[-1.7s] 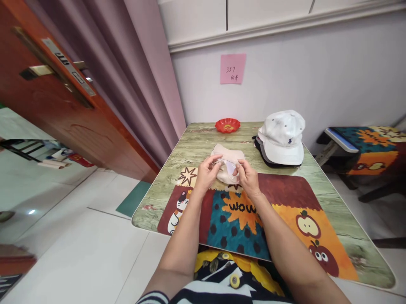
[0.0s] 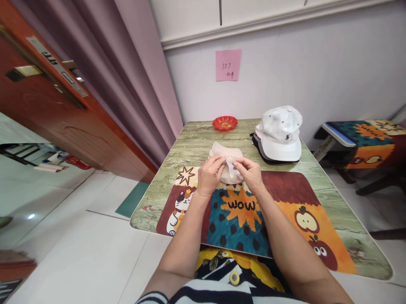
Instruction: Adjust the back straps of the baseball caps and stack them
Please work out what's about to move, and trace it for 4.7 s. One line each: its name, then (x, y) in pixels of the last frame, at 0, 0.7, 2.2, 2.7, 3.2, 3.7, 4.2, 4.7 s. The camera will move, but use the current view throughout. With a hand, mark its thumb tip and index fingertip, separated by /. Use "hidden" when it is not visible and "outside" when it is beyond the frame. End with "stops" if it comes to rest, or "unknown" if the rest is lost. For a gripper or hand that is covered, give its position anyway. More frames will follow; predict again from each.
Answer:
left hand: (222, 165)/(226, 159) (220, 165)/(224, 159) (224, 162)/(219, 163) (226, 162)/(221, 163) (226, 162)/(223, 162) (225, 162)/(221, 162) (224, 164)/(221, 163) (223, 163)/(218, 164)

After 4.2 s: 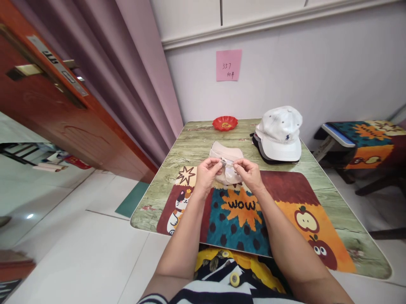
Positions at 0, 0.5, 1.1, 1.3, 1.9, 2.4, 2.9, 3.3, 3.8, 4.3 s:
left hand: (224, 163)/(221, 163) (223, 162)/(218, 164) (227, 166)/(223, 165) (228, 166)/(224, 166) (229, 168)/(227, 169) (224, 169)/(226, 166) (220, 167)/(223, 167) (225, 172)/(224, 168) (223, 170)/(223, 170) (219, 169)/(219, 169)
right hand: (234, 165)/(233, 168) (232, 167)/(231, 169) (233, 168)/(233, 172) (233, 168)/(233, 171) (227, 171)/(227, 169) (229, 172)/(227, 171) (237, 164)/(237, 172) stops

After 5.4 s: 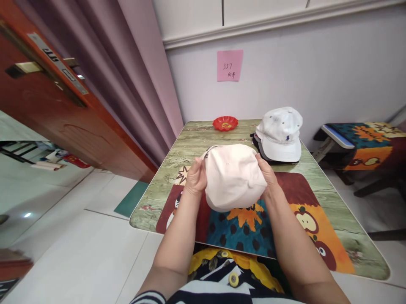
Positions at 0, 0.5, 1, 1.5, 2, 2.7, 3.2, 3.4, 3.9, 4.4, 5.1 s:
beige baseball cap: (233, 177) (231, 183) (233, 178) (216, 166) (231, 158) (280, 126) (279, 127) (278, 125) (276, 130) (277, 129) (279, 122)
left hand: (200, 151)/(214, 153) (204, 158)/(218, 155) (207, 162)/(222, 159) (191, 159)/(204, 155) (207, 158)/(218, 158) (217, 159)/(224, 165) (219, 160)/(224, 166) (220, 161)/(225, 166) (220, 161)/(225, 167) (221, 162)/(225, 167) (229, 164)/(225, 154)
right hand: (254, 155)/(247, 154) (253, 155)/(242, 155) (254, 159)/(247, 154) (239, 161)/(232, 162) (250, 165)/(250, 154) (300, 134)/(301, 133) (299, 142)/(313, 140) (282, 125)/(311, 117) (269, 129)/(302, 117) (266, 140)/(299, 125) (245, 155)/(247, 143)

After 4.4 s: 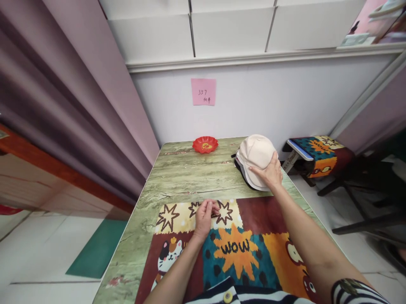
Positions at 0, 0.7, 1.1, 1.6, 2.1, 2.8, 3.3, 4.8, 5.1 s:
beige baseball cap: (259, 157) (264, 161) (264, 161) (264, 161) (264, 161) (261, 158) (268, 139) (233, 247) (233, 248)
left hand: (211, 202)/(215, 204) (219, 202)/(213, 188) (217, 182)/(208, 154) (210, 182)/(201, 157) (215, 216)/(218, 213) (211, 231)/(214, 232) (214, 228)/(214, 228) (219, 219)/(222, 217) (221, 222)/(222, 220)
right hand: (250, 167)/(276, 152) (235, 191)/(235, 177) (233, 178)/(241, 150) (233, 178)/(240, 152) (239, 192)/(242, 187) (274, 180)/(274, 184) (268, 181)/(272, 179) (228, 223)/(230, 228) (230, 226)/(230, 228)

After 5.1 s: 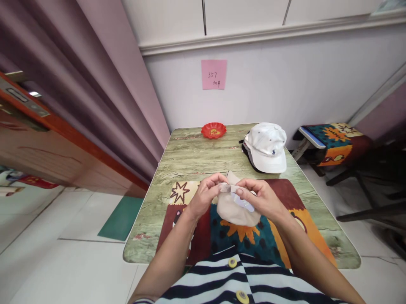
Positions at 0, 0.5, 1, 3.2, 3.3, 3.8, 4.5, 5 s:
beige baseball cap: (237, 203) (235, 199) (229, 181) (168, 177) stops
white cap with small navy logo: (266, 146) (266, 146) (266, 146) (266, 146) (271, 140) (277, 134) (289, 120) (223, 176)
left hand: (227, 187)/(227, 187) (218, 181)/(218, 184) (179, 153)/(192, 155) (150, 192)/(146, 192) (150, 190)/(144, 188) (207, 190)/(207, 190) (213, 191)/(215, 191) (195, 171)/(203, 169)
right hand: (235, 191)/(234, 195) (259, 173)/(257, 180) (247, 189)/(244, 187) (278, 164)/(281, 167) (278, 160)/(282, 164) (276, 157)/(282, 159) (270, 164)/(275, 163) (249, 182)/(248, 178)

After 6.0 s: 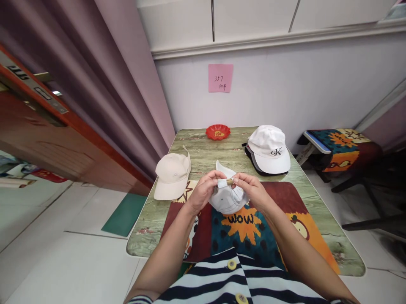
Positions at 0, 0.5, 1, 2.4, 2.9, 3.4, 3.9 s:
left hand: (221, 180)/(225, 180) (227, 185)/(227, 182) (227, 185)/(224, 188) (234, 186)/(231, 189) (231, 185)/(228, 182) (233, 190)/(226, 182) (230, 185)/(228, 181)

